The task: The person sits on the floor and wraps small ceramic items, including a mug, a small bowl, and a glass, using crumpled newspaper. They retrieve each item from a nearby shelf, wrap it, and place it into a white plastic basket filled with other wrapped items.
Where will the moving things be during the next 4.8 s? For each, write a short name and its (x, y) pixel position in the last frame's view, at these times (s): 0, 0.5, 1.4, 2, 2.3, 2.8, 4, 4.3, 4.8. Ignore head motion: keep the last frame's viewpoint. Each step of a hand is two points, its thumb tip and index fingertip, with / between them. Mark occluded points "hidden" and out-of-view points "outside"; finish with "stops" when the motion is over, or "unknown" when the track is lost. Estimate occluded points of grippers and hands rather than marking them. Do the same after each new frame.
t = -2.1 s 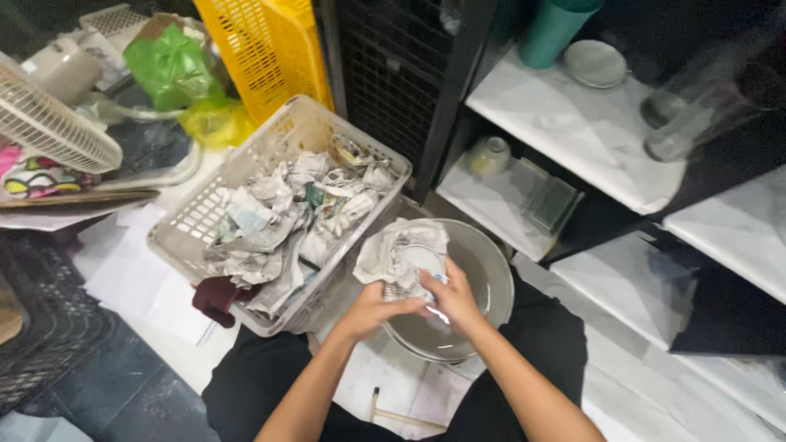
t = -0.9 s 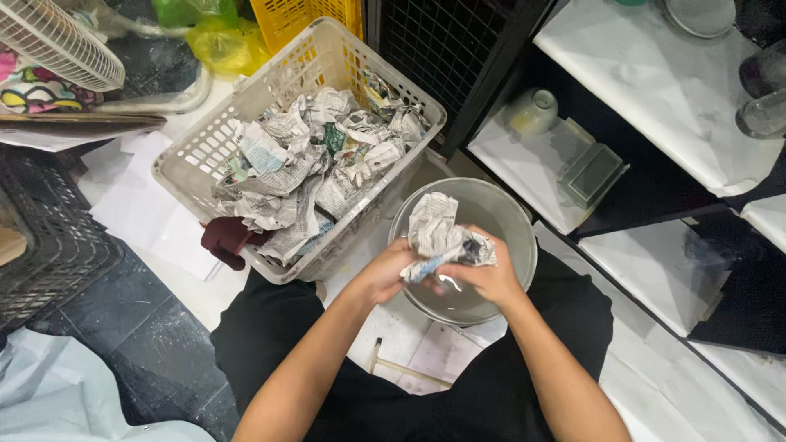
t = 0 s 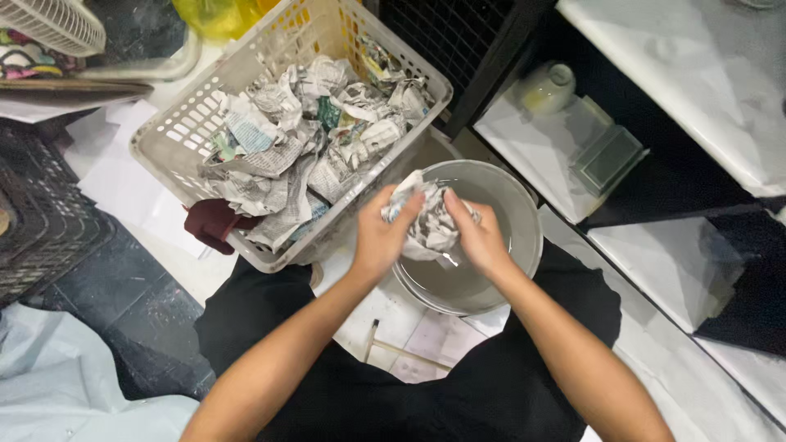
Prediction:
crumpled newspaper sheet with blue lettering: (425, 217) (411, 222) (397, 193) (358, 155) (330, 146) (353, 73) hidden hidden hidden
newspaper sheet with large blue headline: (249, 125) (249, 125) (249, 125) (249, 125) (249, 125) (249, 125) (239, 84) (304, 70) (408, 123)
left hand: (417, 198)/(419, 194) (394, 175)/(402, 208) (399, 170)/(393, 158) (333, 125)/(353, 120) (300, 118)/(333, 110) (348, 130)/(349, 120) (210, 109)/(225, 84) (252, 115)/(242, 90) (284, 149)/(307, 93)
right hand: (451, 197)/(433, 210) (424, 192)/(420, 205) (426, 185)/(423, 173) (374, 166)/(328, 145) (346, 143)/(306, 139) (349, 84)/(339, 60) (335, 141)/(321, 101) (360, 84)/(338, 71) (446, 146)/(461, 149)

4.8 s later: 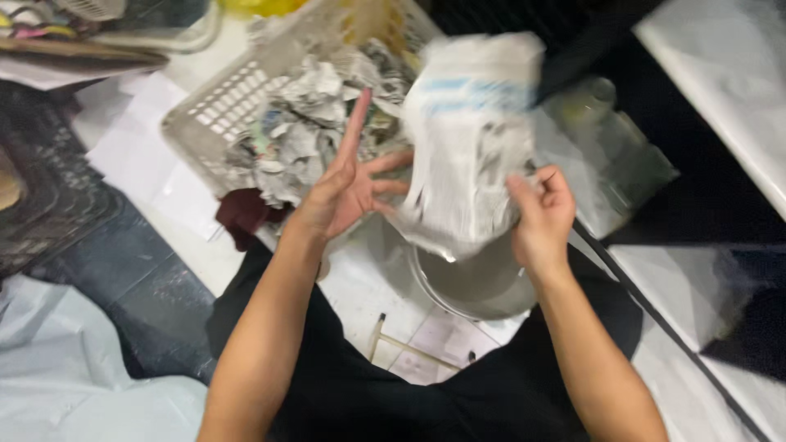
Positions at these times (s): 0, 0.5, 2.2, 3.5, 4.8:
small white ceramic saucer: hidden hidden hidden (504, 256) (494, 242)
newspaper sheet with large blue headline: (469, 145) (482, 201) (507, 224) (493, 192) (497, 197)
left hand: (354, 176)/(372, 107) (468, 235)/(481, 209) (501, 274)/(518, 209) (470, 251)/(489, 188) (480, 233)/(484, 215)
right hand: (511, 176)/(528, 182) (530, 222)/(536, 219) outside (523, 237)/(524, 242) (507, 231)/(508, 230)

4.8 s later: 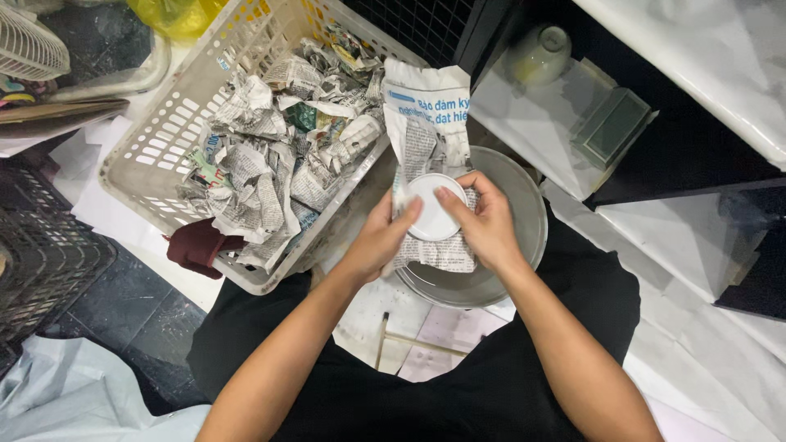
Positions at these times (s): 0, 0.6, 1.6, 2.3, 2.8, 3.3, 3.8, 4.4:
small white ceramic saucer: (434, 206) (400, 197) (419, 199) (413, 193) (421, 194) (402, 185) (397, 191) (414, 210)
newspaper sheet with large blue headline: (431, 160) (406, 175) (422, 160) (411, 153) (418, 166) (402, 159) (390, 163) (411, 175)
left hand: (415, 200)/(422, 181) (384, 179)/(390, 176) (425, 219)/(441, 198) (408, 208)/(428, 191) (411, 262)/(430, 192) (401, 187)/(420, 180) (402, 193)/(414, 184) (415, 227)/(431, 197)
right hand: (441, 192)/(444, 192) (470, 190)/(461, 168) (429, 206)/(433, 188) (419, 205)/(432, 187) (425, 203)/(428, 190) (412, 240)/(431, 179) (412, 225)/(412, 212) (434, 230)/(426, 198)

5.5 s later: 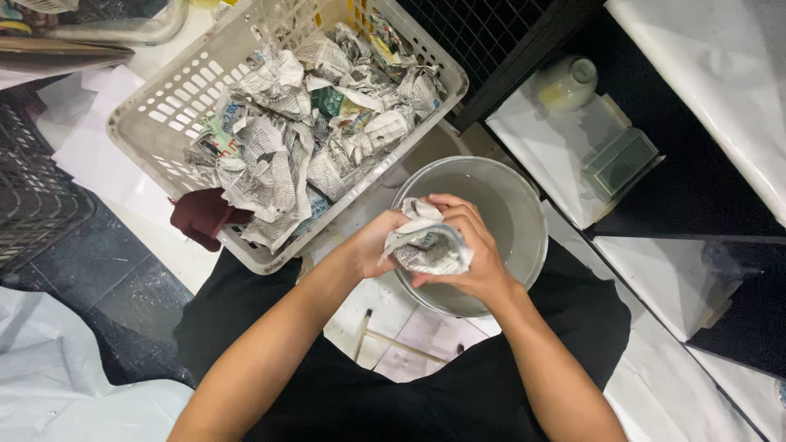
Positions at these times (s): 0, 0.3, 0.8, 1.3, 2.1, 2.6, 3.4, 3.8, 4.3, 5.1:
newspaper sheet with large blue headline: (429, 241) (457, 220) (459, 213) (446, 231) (384, 182) (338, 33) (337, 51) (327, 45) stops
crumpled newspaper sheet with small blue label: (273, 80) (273, 80) (273, 80) (273, 80) (273, 80) (273, 80) (273, 80) (273, 80) (282, 62) (413, 160)
left hand: (418, 222)/(440, 228) (406, 194)/(433, 200) (445, 226)/(454, 195) (439, 216)/(450, 196) (367, 149)/(390, 151) (361, 129)/(373, 123) (367, 141)/(362, 126) (367, 144)/(360, 130) (343, 123)/(335, 110) (385, 156)/(370, 113)
right hand: (410, 280)/(432, 225) (434, 229)/(445, 210) (464, 203)/(466, 189) (455, 229)/(447, 200) (409, 178)/(374, 158) (348, 34)/(338, 23) (350, 86)/(335, 33) (313, 50)/(313, 33) (305, 66)/(299, 37) (471, 185)/(470, 169)

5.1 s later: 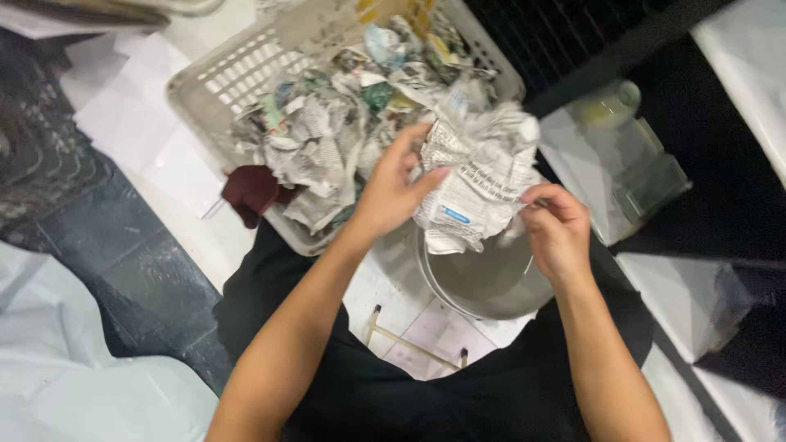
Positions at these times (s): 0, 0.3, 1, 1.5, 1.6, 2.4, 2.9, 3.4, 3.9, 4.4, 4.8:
crumpled newspaper sheet with small blue label: (476, 178) (489, 184) (500, 187) (483, 155) (479, 151) (473, 169) (508, 161) (504, 220) (527, 245) (540, 233) (535, 229)
left hand: (450, 170)/(440, 122) (460, 207)/(492, 182) (481, 238)/(504, 169) (461, 198)/(479, 129) (457, 195)/(470, 125) (452, 198)/(466, 130) (487, 226)/(509, 150) (483, 290)/(515, 204) (505, 328)/(511, 217) (486, 286)/(497, 222) (500, 282)/(509, 220)
right hand: (523, 210)/(526, 193) (519, 223)/(528, 181) (512, 220)/(513, 191) (671, 255)/(733, 208) (671, 262)/(735, 214) (690, 272)/outside (602, 284)/(686, 227) (524, 252)/(521, 236) (525, 285)/(547, 233) (547, 275)/(572, 234) (542, 273)/(559, 237)

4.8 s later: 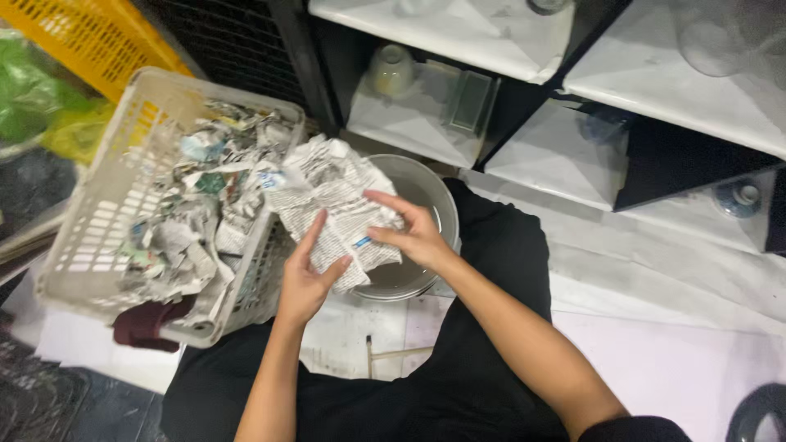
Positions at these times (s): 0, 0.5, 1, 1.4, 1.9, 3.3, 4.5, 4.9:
crumpled newspaper sheet with small blue label: (332, 209) (346, 220) (555, 224) (653, 269) (659, 279) (371, 322) (372, 292) (373, 283)
small blue-and-white ceramic bowl: (737, 196) (737, 196) (737, 196) (737, 196) (755, 195) (380, 283) (384, 312) (389, 310)
left hand: (350, 259)/(325, 214) (356, 265)/(347, 232) (536, 292)/(533, 261) (663, 290)/(682, 260) (653, 296)/(664, 269) (377, 348)/(348, 296) (367, 312)/(369, 297) (369, 314)/(364, 287)
right hand: (374, 231)/(369, 198) (382, 221)/(377, 207) (572, 279)/(594, 249) (669, 286)/(677, 281) (685, 218)/(751, 186) (397, 271)/(381, 260) (392, 308)/(392, 294) (400, 306)/(403, 271)

